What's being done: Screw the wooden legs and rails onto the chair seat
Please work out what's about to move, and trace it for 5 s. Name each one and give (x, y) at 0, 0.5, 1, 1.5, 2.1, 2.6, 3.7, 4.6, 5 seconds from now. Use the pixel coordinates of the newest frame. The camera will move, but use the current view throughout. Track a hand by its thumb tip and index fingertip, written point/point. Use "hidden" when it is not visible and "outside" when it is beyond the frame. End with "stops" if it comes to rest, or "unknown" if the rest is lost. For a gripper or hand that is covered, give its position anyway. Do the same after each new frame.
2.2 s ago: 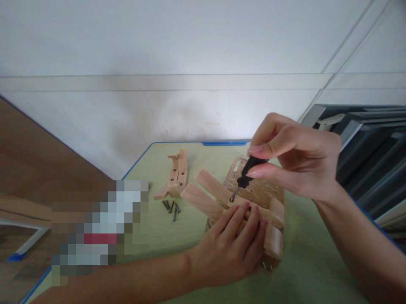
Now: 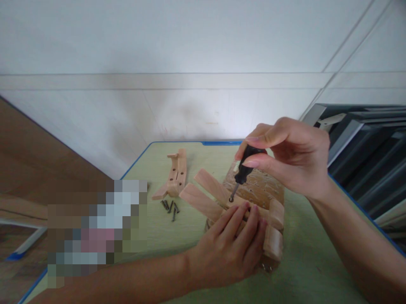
right hand: (243, 168)/(253, 160) (240, 170)/(252, 162) (252, 157)/(251, 153) (248, 159)/(257, 154) (257, 156)/(251, 151) (247, 163)/(255, 159) (248, 174)/(239, 163) (249, 167)/(258, 163) (244, 166)/(261, 163)

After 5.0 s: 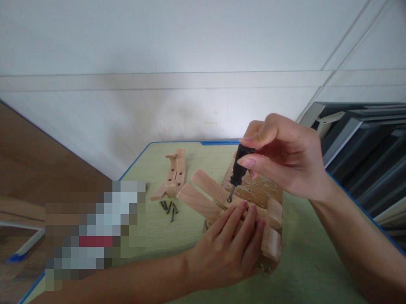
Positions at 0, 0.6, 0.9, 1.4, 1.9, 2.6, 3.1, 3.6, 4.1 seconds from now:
right hand: (240, 165)/(257, 163) (248, 168)/(249, 157) (248, 172)/(247, 153) (242, 175)/(234, 155) (232, 169)/(241, 150) (243, 161)/(237, 158) (243, 166)/(239, 163) (239, 168)/(247, 161) (244, 160)/(245, 153)

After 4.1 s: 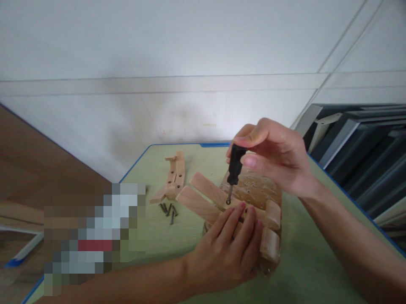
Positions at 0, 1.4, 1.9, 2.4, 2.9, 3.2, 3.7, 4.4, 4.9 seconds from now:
small black-handled screwdriver: (235, 170) (237, 172) (229, 175) (228, 177) (231, 174) (231, 174) (232, 174) (233, 174) (236, 174)
right hand: (241, 163)/(242, 156) (249, 160)/(251, 164) (241, 154)/(217, 156) (240, 162)/(216, 163) (241, 156)/(222, 158) (238, 159)/(226, 159) (233, 163)/(226, 161) (220, 169)/(241, 161) (229, 154)/(250, 161)

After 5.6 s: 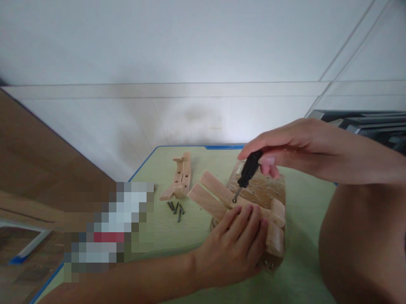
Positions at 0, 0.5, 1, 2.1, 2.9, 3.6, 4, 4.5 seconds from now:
right hand: (262, 163)/(240, 162) (253, 162)/(242, 166) (247, 168)/(247, 168) (237, 153)/(247, 161) (254, 162)/(228, 160) (249, 157)/(233, 162) (244, 158)/(233, 159) (237, 164)/(246, 159)

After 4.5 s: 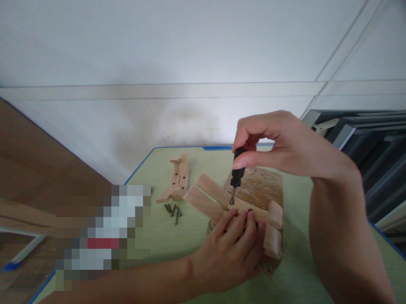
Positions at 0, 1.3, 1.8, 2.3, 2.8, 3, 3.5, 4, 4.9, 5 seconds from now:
left hand: (263, 263)/(262, 232) (263, 262)/(263, 231) (264, 262)/(263, 229) (263, 262)/(261, 232) (263, 261)/(262, 229) (262, 259)/(263, 230) (261, 257)/(262, 229) (261, 257)/(261, 230) (261, 258)/(262, 230) (260, 255)/(262, 230)
right hand: (231, 166)/(241, 160) (237, 164)/(224, 165) (241, 167)/(218, 167) (236, 173)/(224, 171) (234, 174)/(226, 174) (234, 173)/(227, 173) (232, 176)/(230, 171) (231, 180)/(242, 171) (223, 162)/(247, 159) (225, 168)/(242, 163)

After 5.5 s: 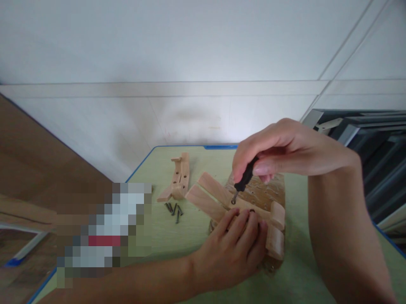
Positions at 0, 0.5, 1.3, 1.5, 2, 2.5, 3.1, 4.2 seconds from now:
right hand: (254, 175)/(238, 180) (263, 171)/(239, 180) (248, 184)/(238, 179) (246, 188)/(242, 180) (242, 193)/(261, 169) (234, 172)/(263, 162) (248, 174)/(235, 175) (252, 177)/(236, 176)

